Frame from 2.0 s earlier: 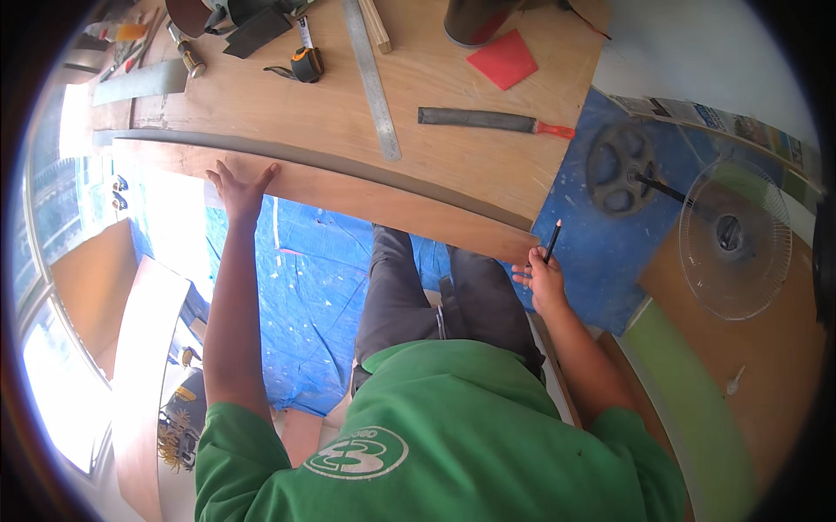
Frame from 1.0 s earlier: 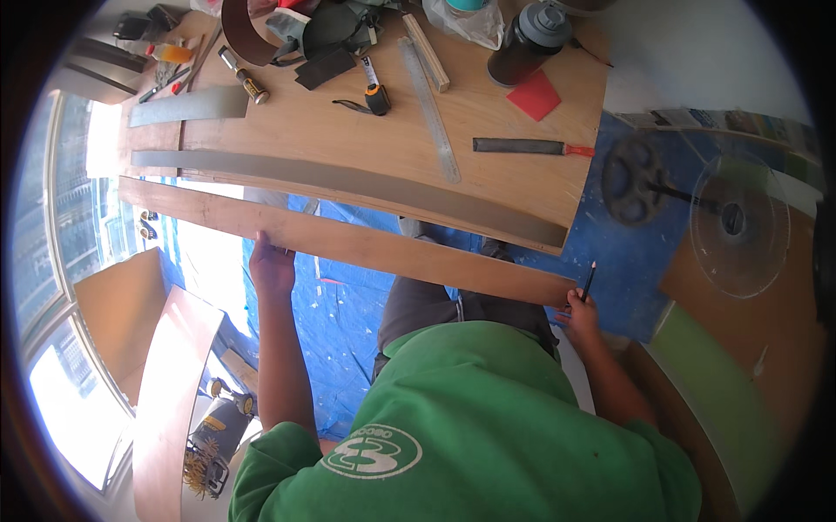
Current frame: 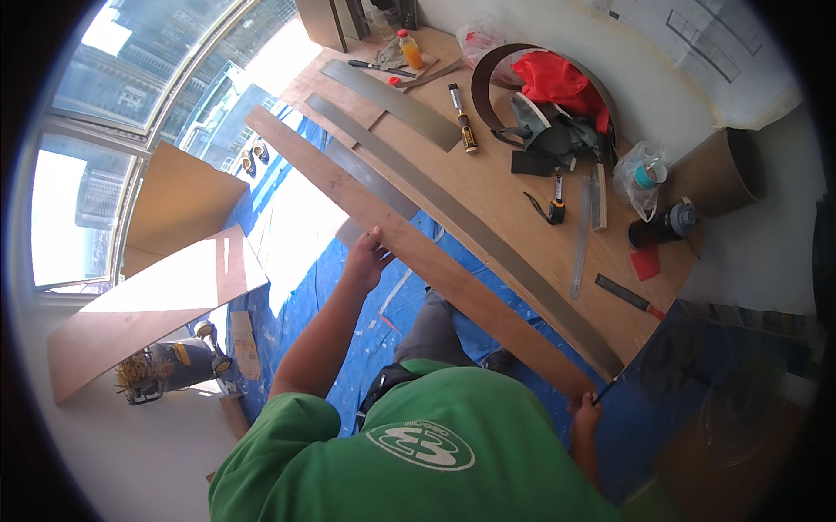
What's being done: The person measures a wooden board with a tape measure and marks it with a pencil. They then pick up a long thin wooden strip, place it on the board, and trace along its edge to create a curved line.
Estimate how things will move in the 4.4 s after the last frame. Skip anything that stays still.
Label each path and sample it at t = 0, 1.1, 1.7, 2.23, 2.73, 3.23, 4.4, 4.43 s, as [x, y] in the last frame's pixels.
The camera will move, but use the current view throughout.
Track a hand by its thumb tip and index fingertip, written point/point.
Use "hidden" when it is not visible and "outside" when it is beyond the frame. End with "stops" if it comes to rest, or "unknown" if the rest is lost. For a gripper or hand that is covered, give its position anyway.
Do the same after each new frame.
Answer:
long plywood strip: [418, 253] [387, 197] [375, 221] [405, 233] [414, 248] [426, 242] [469, 263] [470, 263]
long grey laminate strip: [460, 218] [460, 218] [444, 228] [470, 243] [476, 255] [474, 253] [514, 260] [514, 260]
black pencil: [605, 390] [553, 326] [532, 304] [579, 337] [617, 367] [626, 374] [570, 351] [571, 350]
left hand: [377, 227]/[385, 226] [343, 158]/[354, 163] [334, 158]/[343, 165] [351, 180]/[361, 183] [367, 192]/[375, 198] [392, 212]/[400, 215] [407, 219]/[416, 224] [407, 219]/[416, 223]
right hand: [587, 393]/[584, 390] [535, 327]/[536, 333] [533, 317]/[552, 297] [583, 349]/[597, 329] [617, 381]/[631, 361] [619, 390]/[635, 371] [563, 365]/[588, 342] [564, 365]/[588, 342]

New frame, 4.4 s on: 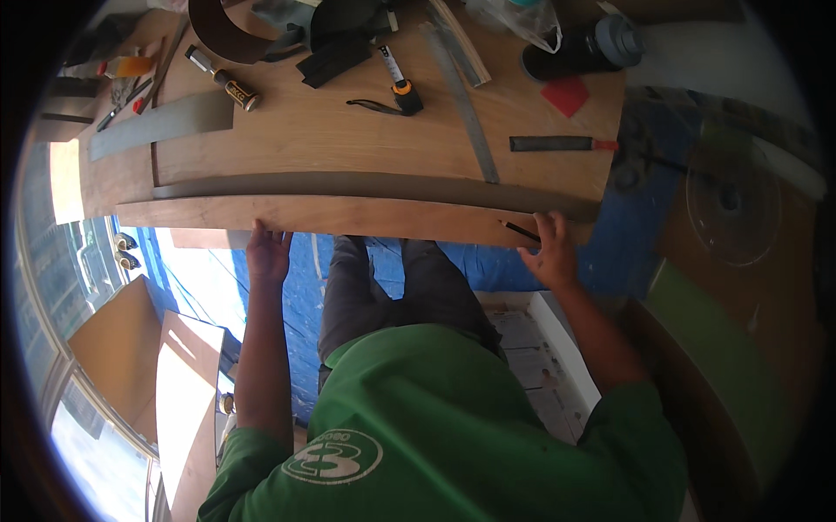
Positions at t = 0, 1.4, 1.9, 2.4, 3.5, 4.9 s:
long plywood strip: [346, 215] [391, 208] [389, 208] [392, 210] [382, 211] [306, 202]
black pencil: [521, 231] [535, 226] [542, 227] [541, 229] [542, 230] [562, 223]
left hand: [254, 220]/[268, 210] [287, 219]/[280, 181] [299, 215]/[289, 181] [302, 213]/[290, 182] [314, 214]/[293, 183] [269, 225]/[258, 179]
right hand: [522, 249]/[537, 213] [539, 239]/[548, 204] [546, 240]/[554, 203] [546, 240]/[550, 202] [547, 243]/[550, 202] [561, 236]/[568, 199]

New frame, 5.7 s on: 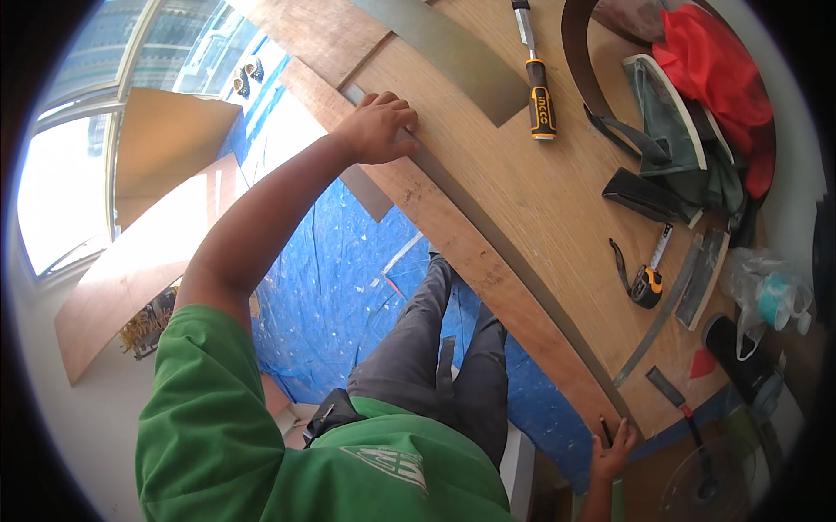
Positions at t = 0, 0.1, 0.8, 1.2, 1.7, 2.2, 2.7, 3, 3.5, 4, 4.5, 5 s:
long plywood strip: [455, 238] [455, 238] [489, 283] [479, 260] [486, 265] [484, 267] [536, 330] [537, 330] [532, 320] [470, 246] [474, 245] [495, 259]
long grey laminate strip: [492, 235] [492, 236] [515, 276] [512, 257] [525, 263] [521, 261] [532, 303] [526, 300] [519, 289] stops
black pencil: [606, 432] [605, 431] [610, 441] [618, 448] [626, 447] [624, 446] [619, 445] [617, 444] [621, 445] [569, 371] [565, 361] [584, 381]
left hand: [409, 148]/[410, 131] [406, 149]/[408, 132] [403, 178]/[424, 149] [432, 200]/[448, 171] [451, 209]/[462, 187] [441, 163]/[444, 160] [399, 133]/[404, 130] [389, 125]/[394, 120] [405, 134]/[409, 129] [428, 149]/[433, 144] [438, 141]/[443, 140] [438, 143]/[442, 139]
right hand: [596, 440]/[626, 419] [595, 440]/[626, 420] [600, 448]/[630, 429] [611, 455]/[637, 434] [617, 457]/[644, 435] [615, 457]/[643, 436] [613, 453]/[640, 436] [611, 452]/[639, 435] [621, 454]/[647, 434] [555, 379]/[582, 350] [553, 372]/[584, 335] [571, 388]/[602, 354]

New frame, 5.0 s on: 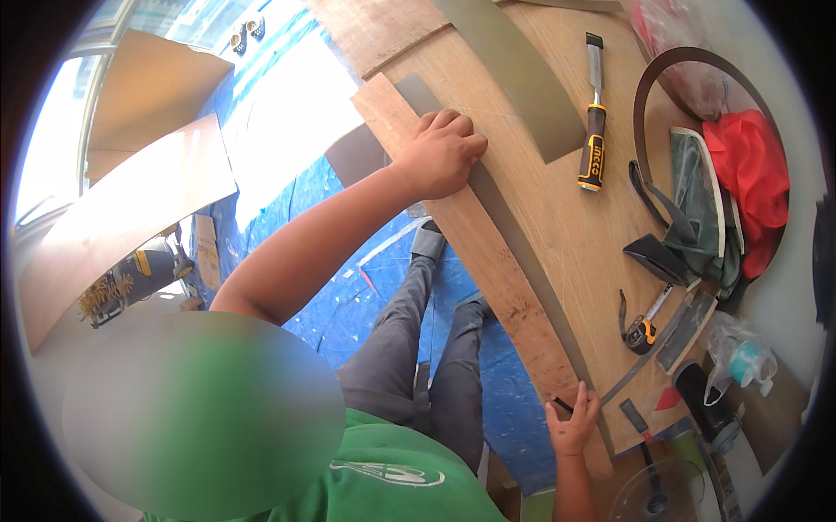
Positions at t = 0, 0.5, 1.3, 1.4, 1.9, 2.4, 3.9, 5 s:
long plywood strip: [503, 287] [498, 280] [523, 329] [521, 330] [533, 358] [537, 366] [528, 347] [488, 276]
black pencil: [563, 405] [561, 405] [547, 399] [545, 399] [571, 446] [575, 450] [576, 445] [582, 453]
left hand: [470, 159]/[474, 155] [467, 162]/[473, 154] [416, 217]/[456, 153] [405, 195]/[453, 154] [393, 172]/[441, 147] [387, 163]/[437, 143] [389, 168]/[435, 146] [408, 196]/[454, 166]
right hand: [549, 409]/[583, 383] [547, 409]/[581, 383] [537, 402]/[576, 380] [534, 404]/[578, 384] [559, 454]/[599, 438] [568, 457]/[597, 440] [568, 453]/[598, 436] [572, 456]/[601, 444]

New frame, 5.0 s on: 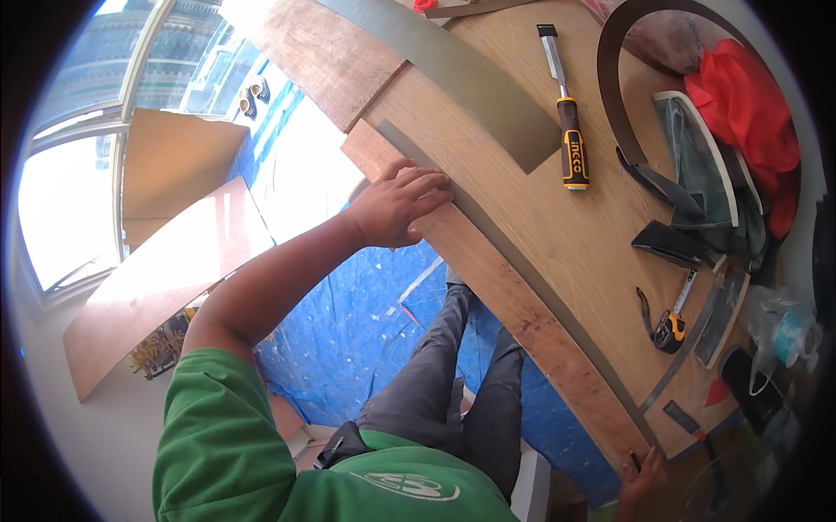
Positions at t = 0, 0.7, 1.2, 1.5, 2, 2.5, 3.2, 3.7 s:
long plywood strip: [509, 295] [510, 297] [510, 293] [512, 294] [513, 293] [518, 301] [548, 344] [566, 371]
black pencil: [635, 461] [634, 461] [635, 461] [636, 461] [635, 461] [635, 459] [626, 450] [620, 447]
left hand: [411, 232]/[446, 196] [410, 235]/[445, 197] [411, 233]/[448, 197] [413, 232]/[448, 197] [416, 233]/[450, 196] [435, 246]/[452, 192] [476, 256]/[447, 202] [525, 309]/[480, 243]

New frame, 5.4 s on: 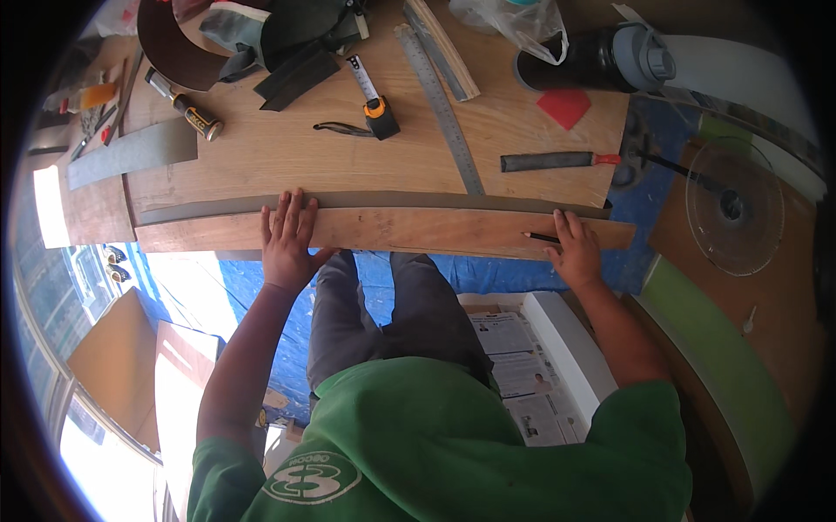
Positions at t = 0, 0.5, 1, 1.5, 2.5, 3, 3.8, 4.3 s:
long plywood strip: [389, 230] [388, 224] [345, 220] [333, 213] [331, 211] [337, 214] [386, 225] [388, 223]
black pencil: [542, 238] [541, 234] [551, 229] [560, 227] [561, 227] [558, 232] [542, 234] [541, 235]
left hand: [334, 249]/[312, 198] [332, 245]/[311, 195] [339, 251]/[317, 199] [261, 242]/[252, 198] [262, 243]/[254, 197] [279, 234]/[234, 192] [313, 220]/[238, 212] [313, 220]/[236, 213]
right hand: [551, 250]/[556, 210] [550, 247]/[556, 206] [557, 244]/[564, 204] [565, 244]/[573, 203] [565, 243]/[571, 203] [561, 248]/[569, 209] [552, 248]/[559, 209] [552, 247]/[558, 209]

